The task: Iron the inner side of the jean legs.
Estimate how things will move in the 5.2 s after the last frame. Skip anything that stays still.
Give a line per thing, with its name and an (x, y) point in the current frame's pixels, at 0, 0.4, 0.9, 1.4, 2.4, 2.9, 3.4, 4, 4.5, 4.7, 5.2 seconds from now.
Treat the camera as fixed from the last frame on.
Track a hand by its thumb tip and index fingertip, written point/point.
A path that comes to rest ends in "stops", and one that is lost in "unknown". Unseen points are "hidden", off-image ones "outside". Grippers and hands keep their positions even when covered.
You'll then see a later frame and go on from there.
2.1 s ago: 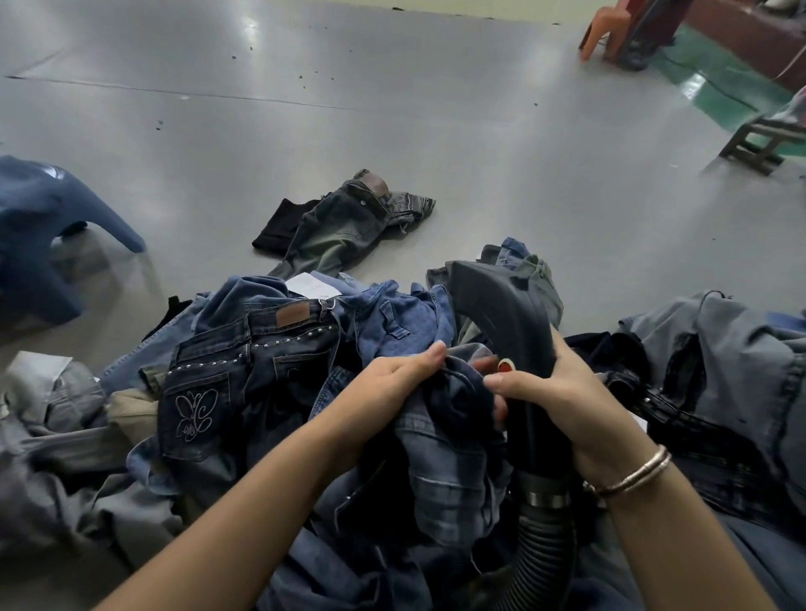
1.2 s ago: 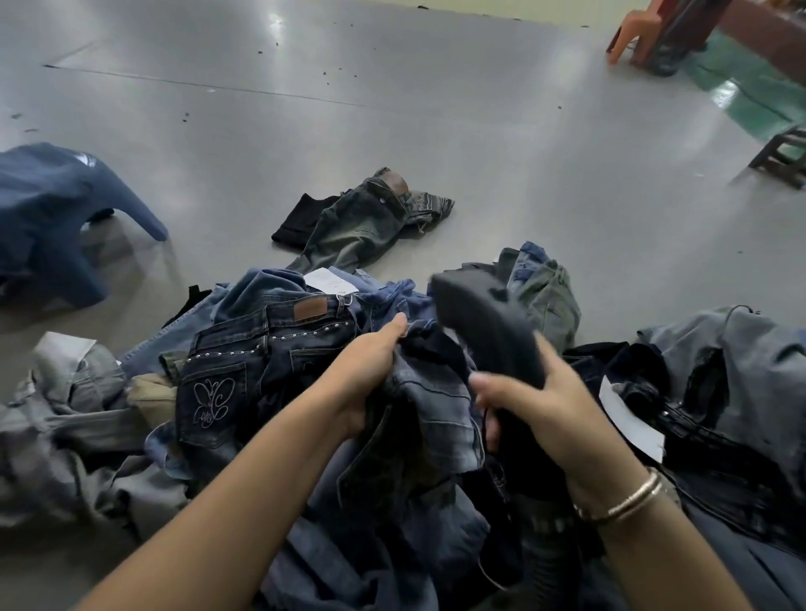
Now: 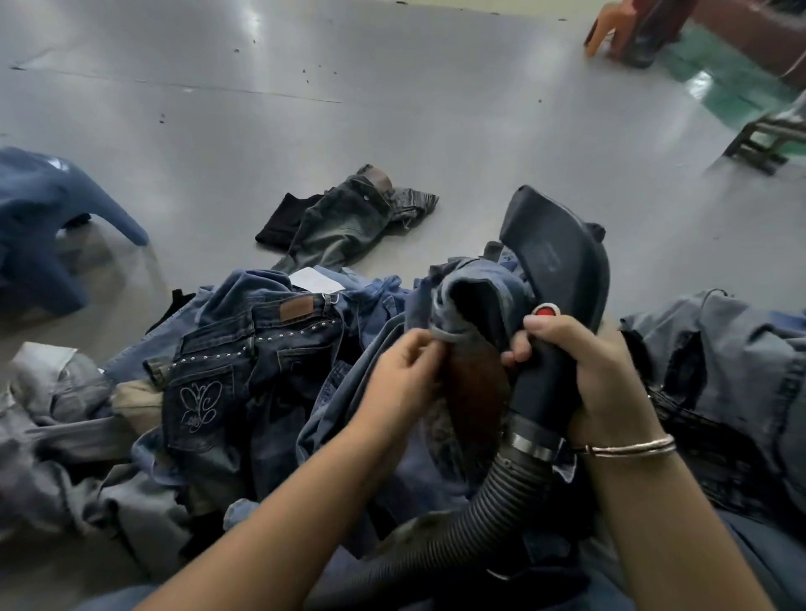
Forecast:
black handheld steamer with hose: (560, 309) (534, 334) (504, 321) (550, 312) (531, 392) (532, 361) (550, 334) (598, 312) (568, 353) (574, 362) (545, 353)
light blue jeans: (441, 397) (426, 397) (424, 410) (429, 414) (404, 422) (409, 425) (416, 411) (441, 387) (411, 428) (399, 411) (381, 411)
left hand: (444, 342)/(457, 349) (418, 326)/(460, 333) (412, 323)/(455, 348) (419, 353)/(412, 318) (374, 284)/(408, 303) (367, 294)/(409, 310) (381, 302)/(430, 318) (433, 408)/(339, 361) (347, 293)/(405, 299) (311, 270)/(362, 269) (305, 272)/(364, 270)
right hand: (518, 321)/(530, 324) (480, 362)/(507, 307) (441, 342)/(487, 280) (507, 314)/(528, 287) (562, 421)/(515, 354) (558, 375)/(512, 352) (487, 355)/(523, 305) (564, 308)/(573, 318) (524, 346)/(531, 336) (529, 368)/(544, 345) (512, 371)/(521, 351)

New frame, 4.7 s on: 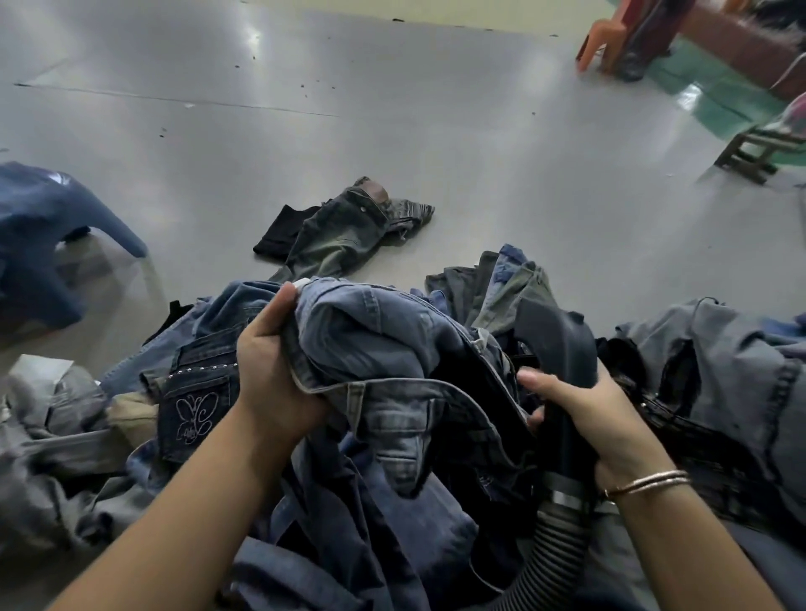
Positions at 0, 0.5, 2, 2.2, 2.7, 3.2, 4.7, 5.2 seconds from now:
black handheld steamer with hose: (563, 372) (535, 362) (557, 320) (586, 330) (518, 387) (525, 370) (517, 402) (515, 379)
light blue jeans: (390, 422) (372, 422) (436, 431) (393, 439) (397, 451) (405, 456) (377, 460) (386, 459)
left hand: (302, 282)/(354, 281) (298, 284)/(356, 281) (435, 355)/(429, 375) (391, 319)/(406, 322) (407, 348)/(429, 348) (417, 360)/(432, 362) (388, 341)/(387, 356) unknown
right hand: (518, 378)/(534, 355) (503, 380)/(511, 361) (540, 345)/(540, 352) (584, 309)/(554, 329) (520, 340)/(487, 355) (513, 342)/(491, 348) (542, 414)/(486, 386) unknown

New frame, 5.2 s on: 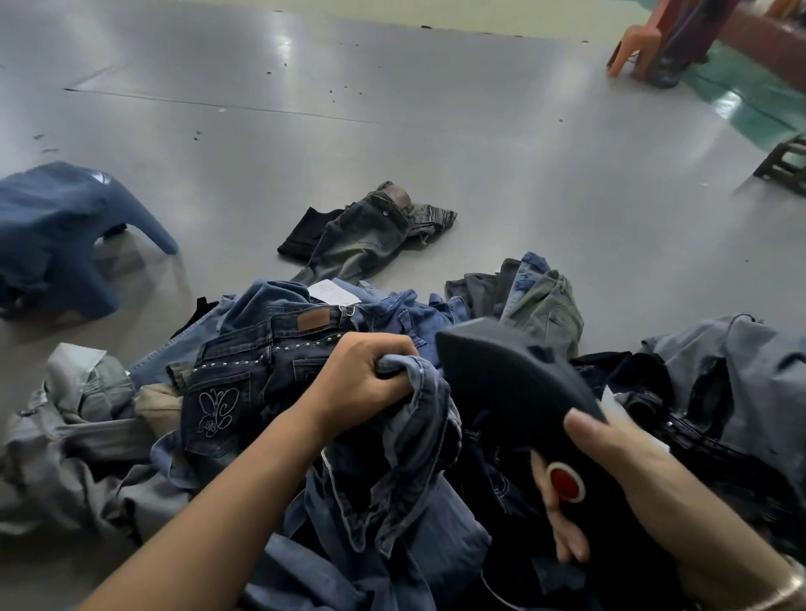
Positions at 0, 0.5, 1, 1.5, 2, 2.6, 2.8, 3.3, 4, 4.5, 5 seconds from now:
black handheld steamer with hose: (537, 391) (536, 375) (535, 364) (630, 346) (657, 349) (519, 372) (498, 367) (545, 354) (557, 364) (544, 387) (576, 377)
light blue jeans: (401, 465) (409, 464) (417, 464) (443, 436) (443, 409) (397, 421) (393, 415) (412, 412) (425, 423) (405, 430) (408, 428)

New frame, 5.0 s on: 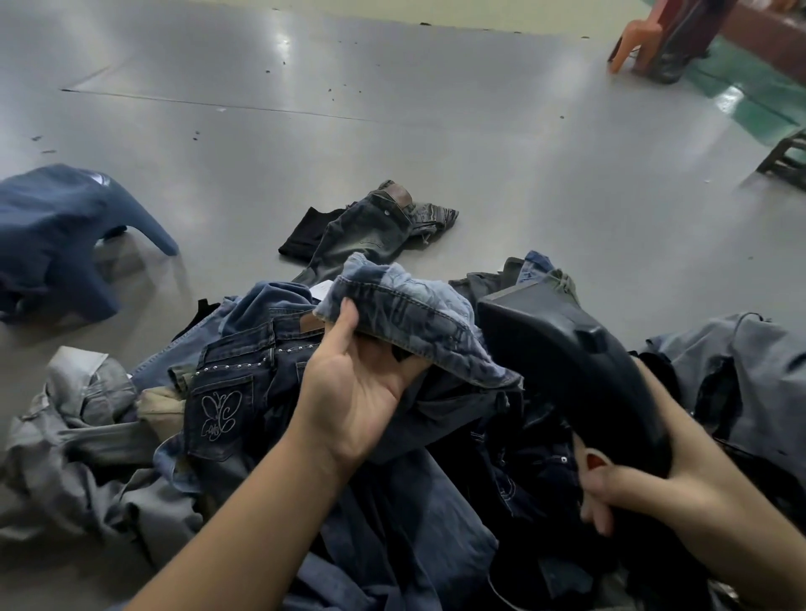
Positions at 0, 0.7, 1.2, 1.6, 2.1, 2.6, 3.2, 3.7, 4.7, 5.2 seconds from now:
black handheld steamer with hose: (592, 384) (585, 377) (516, 426) (616, 376) (579, 389) (618, 397) (518, 418) (499, 391) (662, 329) (647, 360)
light blue jeans: (416, 435) (433, 444) (422, 495) (445, 470) (452, 493) (409, 481) (393, 513) (401, 470) (472, 432) (439, 427)
left hand: (357, 296)/(400, 277) (482, 444)/(533, 407) (456, 414)/(470, 454) (441, 390)/(456, 359) (457, 424)/(492, 380) (371, 398)/(400, 382) (388, 486)/(403, 468) (434, 353)/(445, 361) (433, 367)/(440, 377) (399, 307)/(435, 320)
right hand: (575, 490)/(568, 359) (542, 401)/(564, 359) (502, 506)/(496, 396) (587, 440)/(585, 382) (552, 437)/(551, 368) (579, 412)/(594, 383) (482, 437)/(493, 391) (463, 409)/(479, 365) (630, 337)/(633, 346) (587, 354)/(595, 336)

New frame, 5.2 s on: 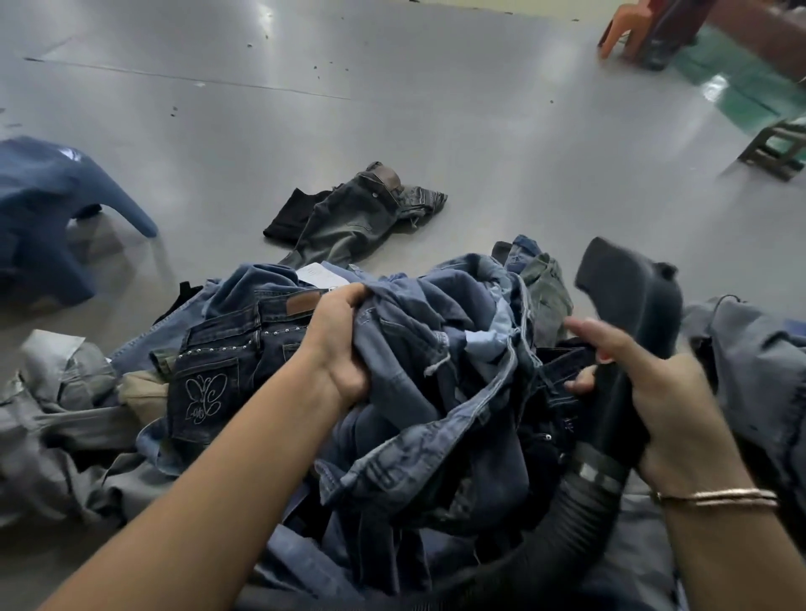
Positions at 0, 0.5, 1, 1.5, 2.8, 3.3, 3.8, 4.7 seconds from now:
black handheld steamer with hose: (633, 334) (572, 324) (630, 301) (627, 337) (549, 395) (574, 379) (565, 356) (550, 341)
light blue jeans: (428, 403) (440, 397) (479, 413) (457, 422) (416, 446) (435, 422) (448, 398) (432, 436)
left hand: (388, 284)/(425, 297) (376, 307)/(362, 279) (438, 391)/(428, 351) (446, 318)/(410, 326) (402, 354)/(388, 337) (408, 366)/(408, 360) (484, 440)/(469, 413) (477, 347)/(470, 383)
right hand: (576, 327)/(582, 313) (553, 351)/(530, 342) (592, 346)/(525, 325) (600, 358)/(586, 352) (566, 385)/(512, 389) (528, 374)/(541, 360) (515, 379)/(540, 340) (508, 398)/(510, 336)

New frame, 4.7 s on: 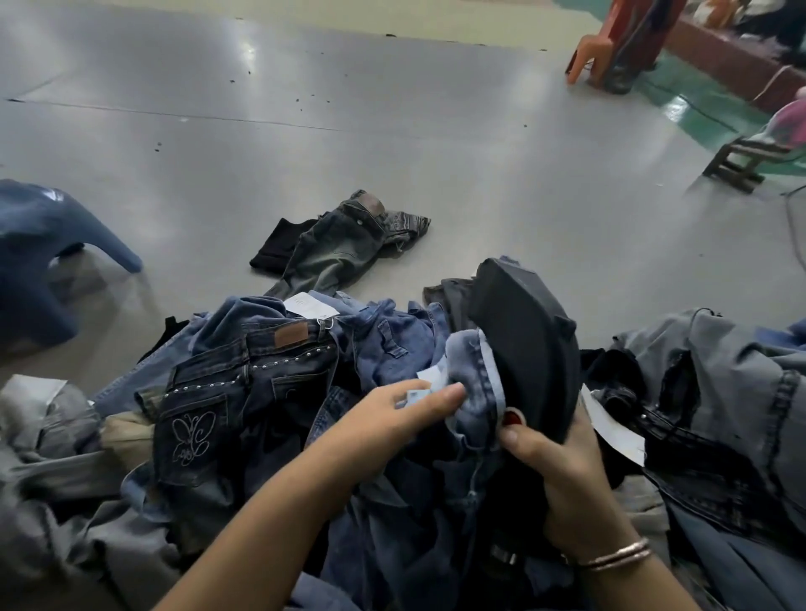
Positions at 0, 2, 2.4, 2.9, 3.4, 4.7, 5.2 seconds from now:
black handheld steamer with hose: (531, 372) (555, 412) (500, 431) (528, 413) (525, 421) (478, 472) (482, 416)
light blue jeans: (422, 472) (428, 475) (409, 454) (421, 478) (387, 457) (371, 459) (404, 491)
left hand: (462, 380)/(457, 414) (437, 426)/(447, 411) (405, 378)/(416, 359) (441, 443)/(450, 408) (355, 390)/(359, 371) (331, 311)/(376, 327) (416, 375)/(447, 378)
right hand: (494, 430)/(493, 367) (540, 368)/(510, 420) (496, 406)/(461, 413) (515, 360)/(495, 411) (511, 372)/(499, 398) (474, 532)/(463, 429) (437, 431)/(448, 401)

